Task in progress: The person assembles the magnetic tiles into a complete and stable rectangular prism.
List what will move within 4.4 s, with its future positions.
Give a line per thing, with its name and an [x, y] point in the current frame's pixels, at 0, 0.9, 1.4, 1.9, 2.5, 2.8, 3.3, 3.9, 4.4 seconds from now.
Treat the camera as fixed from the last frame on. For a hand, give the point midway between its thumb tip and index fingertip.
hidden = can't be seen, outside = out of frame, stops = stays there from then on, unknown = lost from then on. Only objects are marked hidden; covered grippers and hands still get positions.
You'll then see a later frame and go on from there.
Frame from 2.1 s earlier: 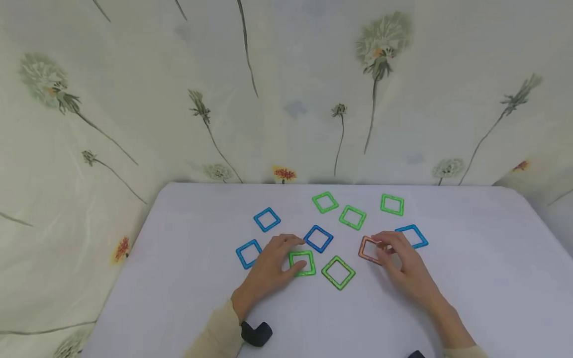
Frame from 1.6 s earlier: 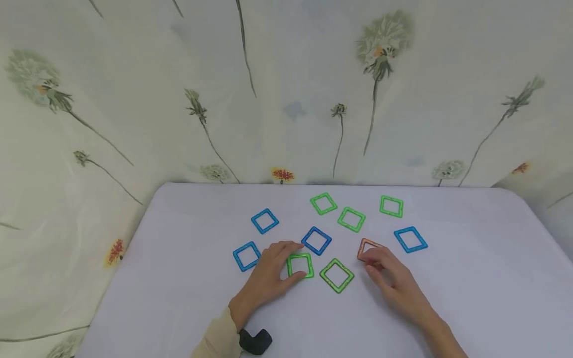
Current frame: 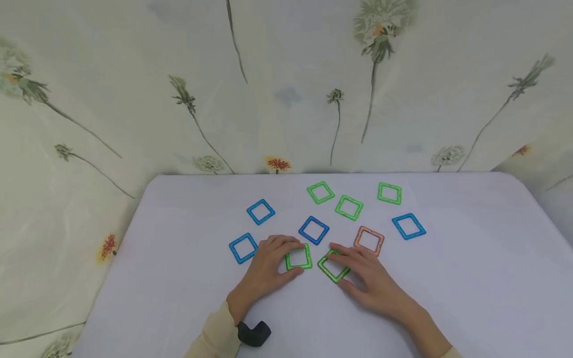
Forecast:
green square magnetic tile: [298, 258] [299, 256] [306, 259] [309, 259] stops
left hand: [314, 255] [317, 256] [322, 260] [325, 260] [327, 261] [327, 261] [327, 259] stops
right hand: [341, 266] [346, 261] [348, 257] stops

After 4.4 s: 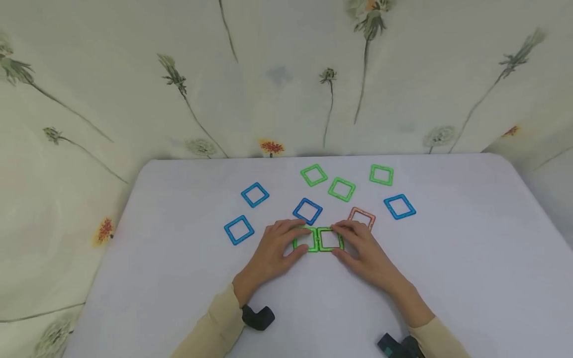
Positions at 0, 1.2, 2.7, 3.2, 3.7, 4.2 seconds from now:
left hand: [320, 237] [321, 212] [324, 213] [320, 202] [318, 199] [317, 203]

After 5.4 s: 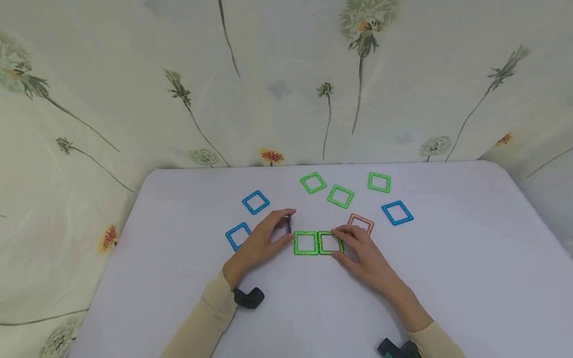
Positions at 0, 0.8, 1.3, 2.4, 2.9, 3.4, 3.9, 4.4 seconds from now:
dark blue square magnetic tile: [289, 224] [290, 234] stops
left hand: [305, 222] [304, 233] stops
right hand: [342, 242] [342, 241] [341, 241] [341, 242] [341, 242] [341, 242] [342, 240] [352, 234]

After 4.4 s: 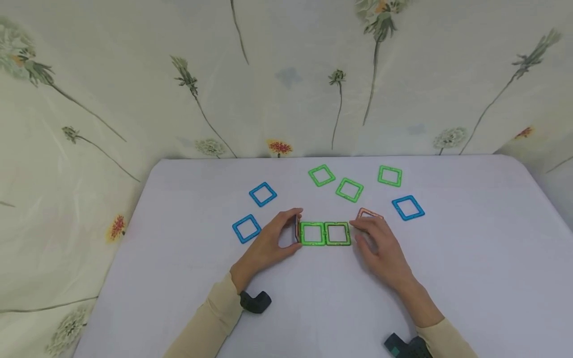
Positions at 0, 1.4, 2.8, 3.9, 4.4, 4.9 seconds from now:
orange and blue square magnetic tile: [370, 219] [378, 218] [345, 205] [330, 202] [323, 204] [318, 207]
right hand: [362, 229] [383, 220] [356, 199] [338, 197] [330, 199] [326, 202]

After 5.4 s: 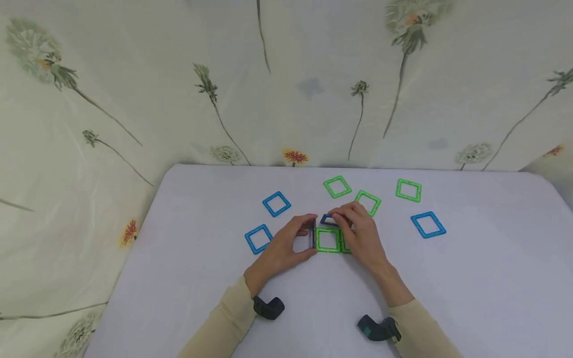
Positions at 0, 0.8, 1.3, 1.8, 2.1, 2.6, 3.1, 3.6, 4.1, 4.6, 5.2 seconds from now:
right hand: [341, 215] [337, 217] [336, 216] [336, 218] [336, 218] [337, 218] [339, 218] [354, 210] [370, 206] [377, 205] [374, 209]

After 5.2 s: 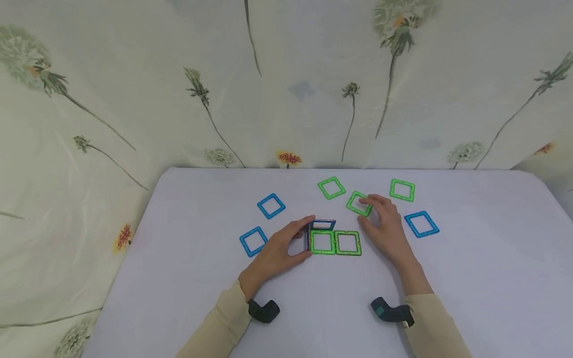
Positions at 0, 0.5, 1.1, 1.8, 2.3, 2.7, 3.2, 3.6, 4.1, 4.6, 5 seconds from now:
right hand: [368, 209] [368, 210] [369, 212] [371, 210] [376, 206] [378, 205] [379, 204] [379, 204] [378, 205] [376, 207] [374, 208]

